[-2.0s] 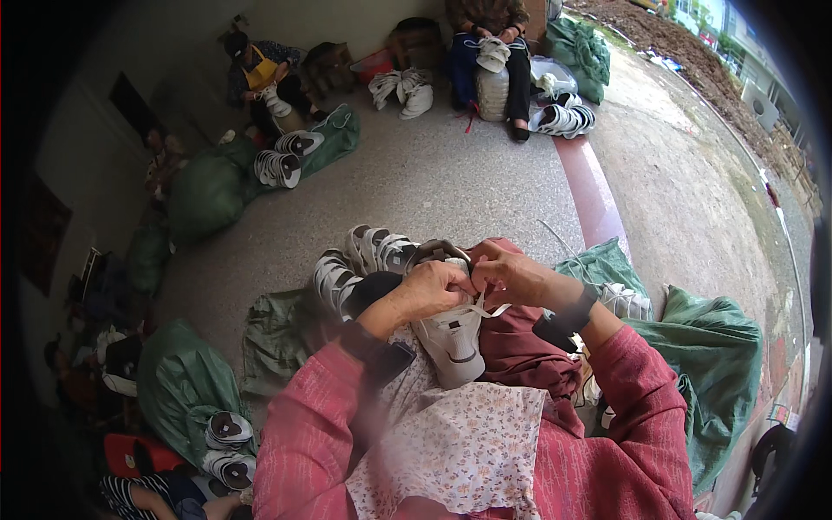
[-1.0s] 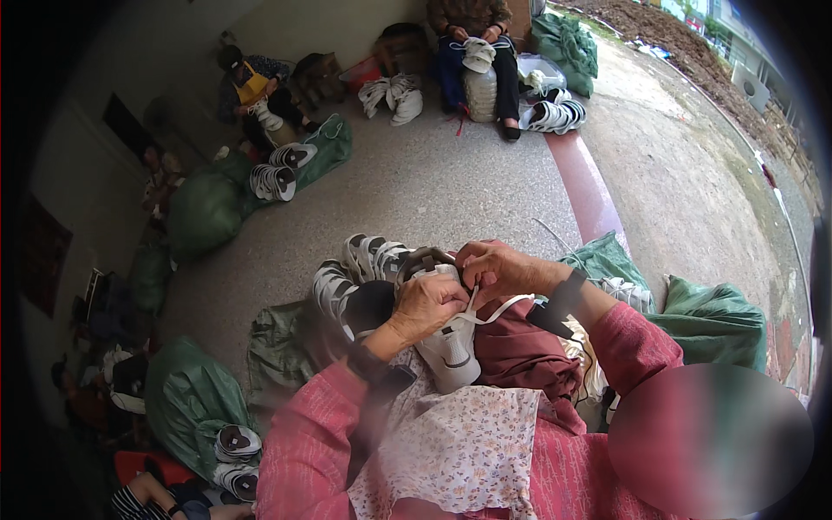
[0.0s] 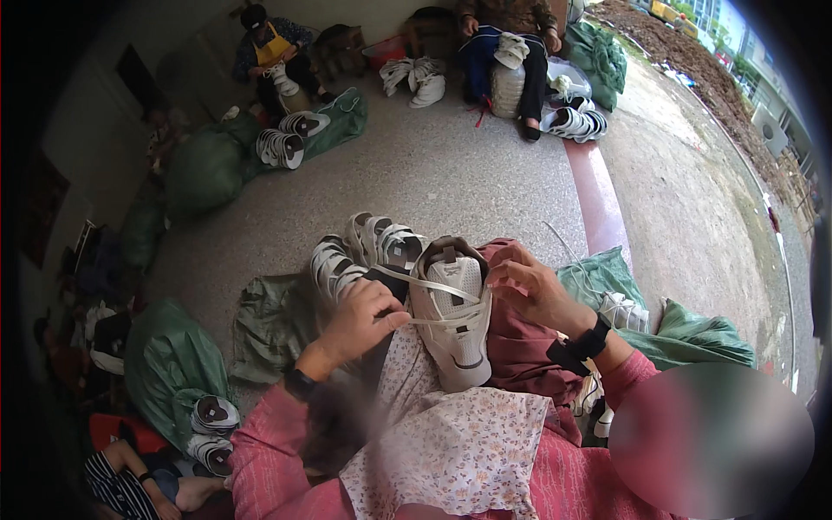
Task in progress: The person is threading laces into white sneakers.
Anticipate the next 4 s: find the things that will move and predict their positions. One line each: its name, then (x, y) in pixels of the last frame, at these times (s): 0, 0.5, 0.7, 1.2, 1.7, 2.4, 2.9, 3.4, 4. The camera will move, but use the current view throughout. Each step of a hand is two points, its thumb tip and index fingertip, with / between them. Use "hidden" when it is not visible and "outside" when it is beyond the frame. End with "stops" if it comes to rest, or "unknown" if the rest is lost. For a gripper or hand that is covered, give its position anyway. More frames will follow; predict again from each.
flat white shoelace: (435, 305) (430, 295) (430, 306) (407, 300) (434, 300) (449, 298) (452, 305) (453, 297) (453, 298)
left hand: (406, 312)/(393, 307) (350, 278)/(373, 296) (350, 307)/(362, 317) (233, 290)/(246, 276) (317, 314)/(314, 310) (450, 316)/(443, 310) (451, 316)/(443, 313) (455, 310)/(450, 310) (451, 305)/(449, 300)
right hand: (496, 293)/(491, 279) (492, 285)/(484, 279) (491, 276)/(480, 270) (501, 290)/(496, 277) (498, 288)/(497, 277) stops

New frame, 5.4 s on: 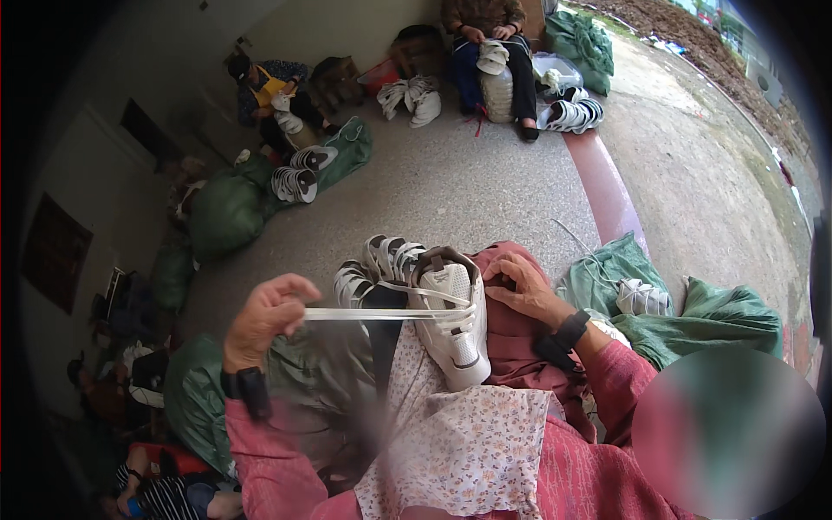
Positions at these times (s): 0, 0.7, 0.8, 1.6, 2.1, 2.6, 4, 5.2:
flat white shoelace: (411, 313) (430, 320) (440, 314) (429, 311) (419, 329) (431, 318) (447, 309) (458, 318)
left hand: (307, 306)/(315, 295) (298, 355)/(297, 351) (324, 343)/(325, 340) (321, 319)/(329, 311) (249, 375)/(253, 367) (378, 316)/(383, 319) (426, 330)/(414, 318) (427, 322)/(418, 314)
right hand: (490, 291)/(490, 279) (488, 291)/(486, 280) (492, 289)/(491, 278) (496, 287)/(495, 279) (492, 289)/(491, 279) (492, 290)/(492, 281) (461, 295)/(461, 287) (512, 287)/(507, 282)

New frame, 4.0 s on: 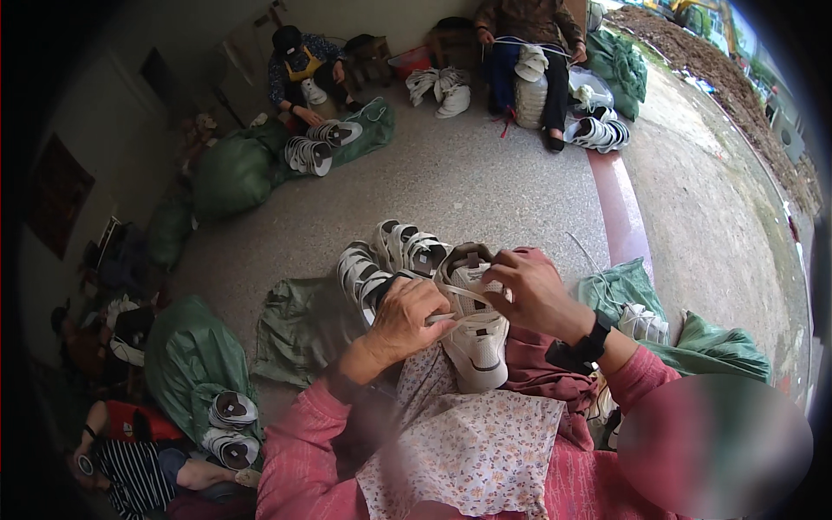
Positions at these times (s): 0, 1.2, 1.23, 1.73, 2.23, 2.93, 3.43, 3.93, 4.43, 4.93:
flat white shoelace: (472, 307) (478, 318) (478, 318) (487, 304) (510, 287) (554, 327) (458, 315) (492, 311) (492, 315) (475, 315)
left hand: (451, 325)/(441, 311) (452, 317)/(445, 307) (453, 317)/(446, 307) (464, 328)/(454, 311) (454, 333)/(455, 325) (511, 354)/(512, 341) (189, 320)/(201, 341) (342, 272)/(357, 278) (476, 266)/(474, 270) (488, 263)/(491, 269)
right hand: (493, 295)/(493, 286) (546, 295)/(541, 289) (525, 298)/(520, 292) (536, 235)/(536, 231) (649, 181)/(647, 186) (814, 243)/(808, 263) (527, 319)/(529, 309) (720, 271)/(714, 282) (648, 264)/(644, 250) (504, 306)/(500, 300)

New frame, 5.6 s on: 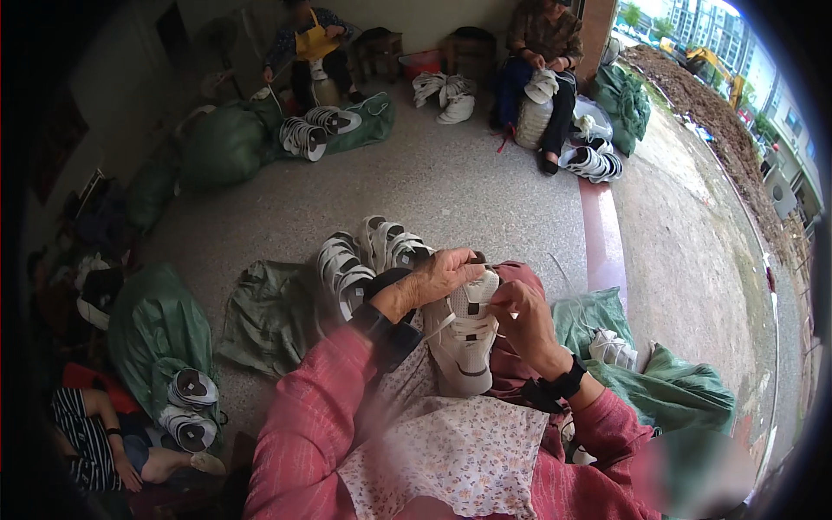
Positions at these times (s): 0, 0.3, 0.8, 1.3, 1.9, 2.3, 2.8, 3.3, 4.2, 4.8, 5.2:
flat white shoelace: (463, 322) (458, 320) (471, 319) (440, 304) (453, 308) (417, 315) (453, 329) stops
left hand: (483, 270)/(482, 275) (485, 269)/(482, 273) (462, 305)/(460, 290) (315, 258)/(318, 256) (398, 319)/(400, 343) (143, 301)/(159, 320) (437, 319)/(447, 294) (459, 307)/(455, 302) stops
right hand: (491, 313)/(492, 305) (483, 310)/(475, 301) (470, 226)/(456, 234) (512, 276)/(508, 259) (470, 284)/(470, 285) (465, 290)/(465, 284) (475, 301)/(468, 291) (477, 281)/(466, 285) (474, 280)/(464, 283) stops

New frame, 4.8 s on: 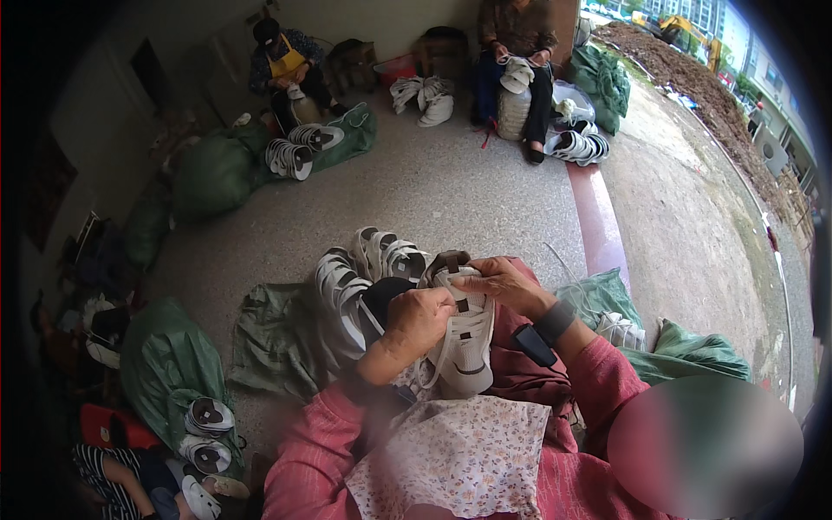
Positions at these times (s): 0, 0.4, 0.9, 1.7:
flat white shoelace: (452, 329) (452, 327) (451, 325) (468, 312)
left hand: (453, 307)/(450, 302) (451, 310)/(446, 308) (449, 294)/(439, 279) (445, 288)/(450, 278)
right hand: (458, 282)/(450, 284) (461, 282)/(451, 281) (466, 278)/(458, 277) (581, 248)/(568, 250)

